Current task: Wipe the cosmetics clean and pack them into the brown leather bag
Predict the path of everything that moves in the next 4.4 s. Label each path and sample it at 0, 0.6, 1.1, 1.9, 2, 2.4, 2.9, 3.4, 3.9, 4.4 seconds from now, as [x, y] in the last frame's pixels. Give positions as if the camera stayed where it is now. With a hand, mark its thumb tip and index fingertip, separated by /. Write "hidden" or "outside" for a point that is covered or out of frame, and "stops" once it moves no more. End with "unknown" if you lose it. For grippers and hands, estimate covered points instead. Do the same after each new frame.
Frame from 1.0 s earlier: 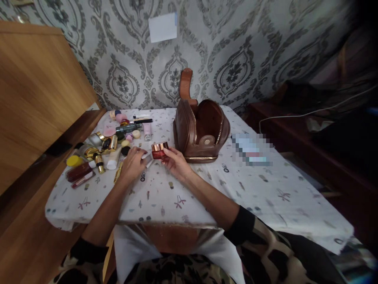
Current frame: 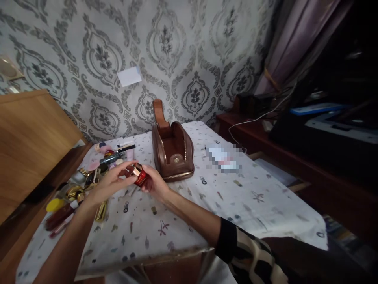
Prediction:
red jar with rose-gold lid: [139, 175] [172, 130] hidden hidden hidden hidden hidden hidden [169, 141] [169, 141]
left hand: [137, 176]/[139, 163] [172, 132]/[168, 126] [170, 139]/[170, 134] [174, 143]/[173, 139] [174, 143]/[172, 139] [174, 143]/[173, 140] [175, 143]/[174, 140] [174, 144]/[173, 141] [171, 134]/[171, 133] [132, 165]/[133, 163]
right hand: [141, 164]/[138, 170] [158, 183]/[156, 185] [158, 184]/[157, 187] [159, 185]/[157, 188] [159, 185]/[157, 188] [158, 187]/[156, 190] [158, 189]/[156, 190] [157, 188]/[155, 192] [157, 189]/[155, 191] [157, 191]/[156, 191]

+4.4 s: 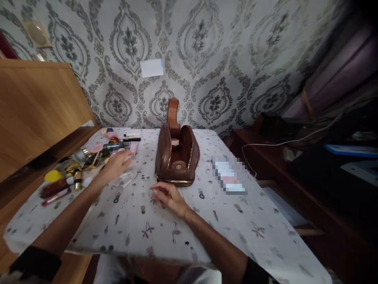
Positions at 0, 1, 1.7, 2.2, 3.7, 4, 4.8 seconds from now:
white wipe: [126, 178] [119, 179] [85, 154] [86, 142] [125, 181] [118, 164] [130, 172]
frosted jar with gold lid: [80, 156] [80, 156] hidden hidden [145, 172] [142, 174] [142, 181]
left hand: [133, 158]/[134, 155] [116, 183]/[118, 184] [84, 141]/[86, 145] [88, 131]/[85, 133] [131, 166]/[133, 164] [105, 152]/[113, 152] [129, 168]/[137, 172]
right hand: [151, 191]/[150, 190] [137, 196]/[140, 196] [121, 183]/[122, 185] [123, 181]/[123, 184] [127, 179]/[131, 169] [126, 186]/[134, 172] [127, 191]/[134, 174]

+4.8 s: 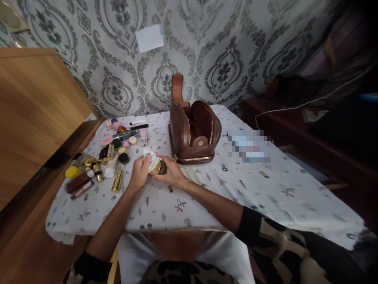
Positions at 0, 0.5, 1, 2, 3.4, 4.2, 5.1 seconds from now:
white wipe: [150, 158] [149, 156] [139, 152] [151, 161] [155, 168] hidden [148, 160]
frosted jar with gold lid: [158, 166] [162, 158] [159, 158] [160, 165] [162, 166] [153, 169] [160, 157]
left hand: [150, 153]/[157, 157] [148, 152]/[154, 157] [142, 151]/[139, 149] [157, 162]/[159, 151] [158, 162]/[160, 154] unknown
right hand: [151, 176]/[154, 159] [153, 169]/[156, 153] [153, 168]/[155, 153] [153, 175]/[154, 160] [155, 175]/[154, 161] [150, 181]/[149, 162] [157, 164]/[161, 155]

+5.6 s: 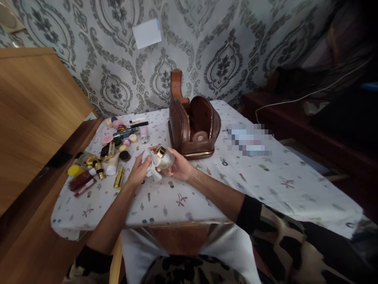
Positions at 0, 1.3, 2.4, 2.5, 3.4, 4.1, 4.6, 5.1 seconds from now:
white wipe: [151, 166] [154, 151] [152, 151] [152, 151] [154, 157] [145, 156] [151, 156] [136, 149]
frosted jar with gold lid: [164, 158] [160, 157] [157, 158] [157, 158] [162, 150] [159, 155] [159, 157] [151, 158]
left hand: [151, 154]/[156, 149] [165, 165]/[155, 143] [162, 165]/[154, 149] [161, 164]/[155, 151] [159, 162]/[154, 164] [149, 158]/[149, 145] [152, 154]/[154, 147] [144, 150]/[147, 149]
right hand: [165, 146]/[156, 160] [159, 152]/[156, 152] [160, 153]/[157, 152] [160, 153]/[159, 153] [165, 145]/[163, 155] [165, 144]/[163, 158] [156, 162]/[157, 153] [152, 168]/[154, 151]

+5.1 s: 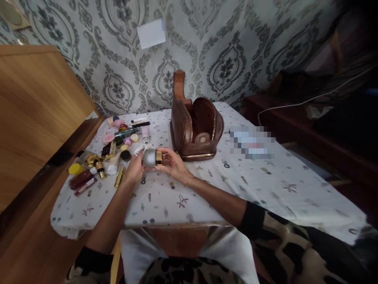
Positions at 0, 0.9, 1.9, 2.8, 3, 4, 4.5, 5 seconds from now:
white wipe: [138, 149] hidden hidden hidden [148, 162] [148, 162] hidden hidden
frosted jar with gold lid: [152, 158] [156, 153] [155, 149] [155, 149] [160, 145] [186, 127] [198, 118] [194, 119]
left hand: [146, 150]/[148, 150] [150, 166]/[152, 150] [165, 154]/[157, 140] [163, 152]/[157, 145] [166, 145]/[158, 138] unknown
right hand: [154, 169]/[156, 151] [159, 159]/[163, 145] unknown

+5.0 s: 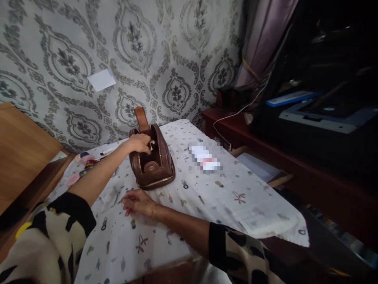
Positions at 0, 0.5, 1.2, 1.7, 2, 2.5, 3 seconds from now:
left hand: [150, 153]/[147, 146] [147, 153]/[151, 147] [150, 147]/[150, 143] [120, 171]/[123, 167] [118, 188]/[120, 182] [111, 192]/[114, 191] [112, 192]/[113, 191]
right hand: [115, 200]/[121, 204] [114, 200]/[122, 204] [114, 201]/[122, 204] [116, 203]/[120, 205] [115, 208]/[118, 206] [116, 207]/[119, 205] [115, 215]/[120, 211]

